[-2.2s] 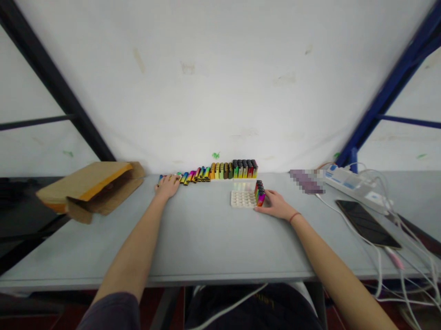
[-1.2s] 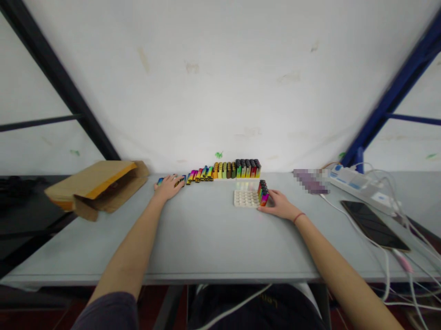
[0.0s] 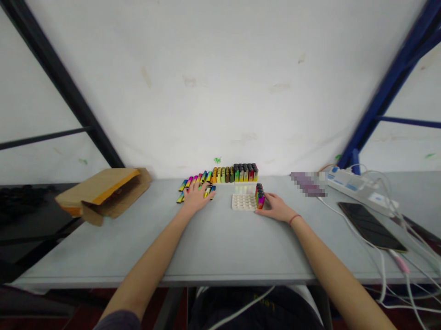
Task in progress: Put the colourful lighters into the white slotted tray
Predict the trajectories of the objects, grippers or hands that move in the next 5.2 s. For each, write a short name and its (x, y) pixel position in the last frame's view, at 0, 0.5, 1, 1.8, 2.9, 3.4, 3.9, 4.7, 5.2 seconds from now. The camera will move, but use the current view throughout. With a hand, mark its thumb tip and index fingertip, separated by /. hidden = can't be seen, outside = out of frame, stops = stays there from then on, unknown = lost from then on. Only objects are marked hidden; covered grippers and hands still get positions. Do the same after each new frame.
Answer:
blue and yellow lighter: (213, 191) (212, 192) (212, 190) (224, 185) (219, 190) (235, 180) (252, 189) stops
yellow gradient lighter: hidden (207, 193) (207, 193) (207, 193) (207, 193) (207, 193) (207, 193) (209, 189) (221, 182)
left hand: (213, 192)/(209, 185) (199, 193)/(196, 187) (215, 193)/(213, 189) (222, 176)/(228, 184) (215, 184)/(220, 192) (241, 180)/(239, 179) (253, 190)/(255, 186) (216, 192)/(214, 190) (220, 180)/(225, 183)

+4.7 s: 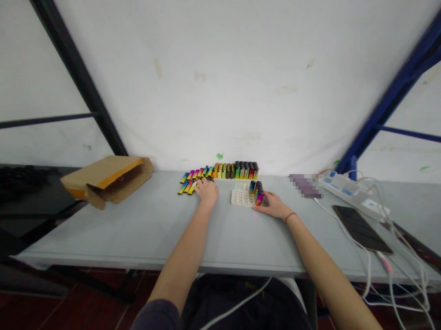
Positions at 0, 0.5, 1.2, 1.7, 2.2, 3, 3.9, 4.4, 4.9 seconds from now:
yellow gradient lighter: (209, 183) (222, 177) (220, 181) (218, 181) (217, 182) (250, 188) stops
teal and yellow lighter: (202, 187) (202, 187) (202, 187) (202, 187) (202, 187) (202, 187) (202, 187) (204, 186) (223, 177)
left hand: (215, 187)/(214, 185) (220, 175)/(225, 179) (216, 175)/(220, 184) (214, 177)/(220, 184) (213, 176)/(218, 183) (252, 189)/(254, 185) (227, 183)/(228, 178) (216, 187)/(216, 186) (228, 179)/(226, 174)

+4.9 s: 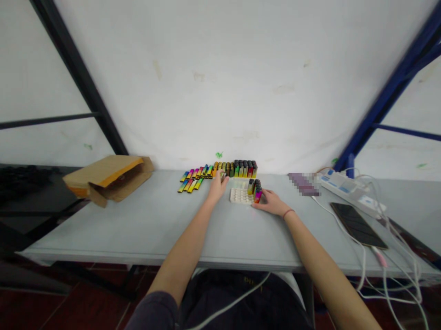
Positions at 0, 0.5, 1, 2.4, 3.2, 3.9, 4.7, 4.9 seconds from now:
teal and yellow lighter: (223, 176) (223, 178) (225, 179) (233, 178) (249, 187) (250, 189) stops
green and yellow lighter: (198, 183) (198, 183) (198, 183) (198, 183) (198, 183) (198, 183) (213, 185) (214, 182)
left hand: (227, 178)/(225, 173) (228, 176)/(227, 181) (228, 179)/(227, 183) (237, 179)/(238, 177) (251, 189)/(251, 185) (250, 190)/(255, 184) (212, 186)/(213, 184) (217, 184)/(216, 182)

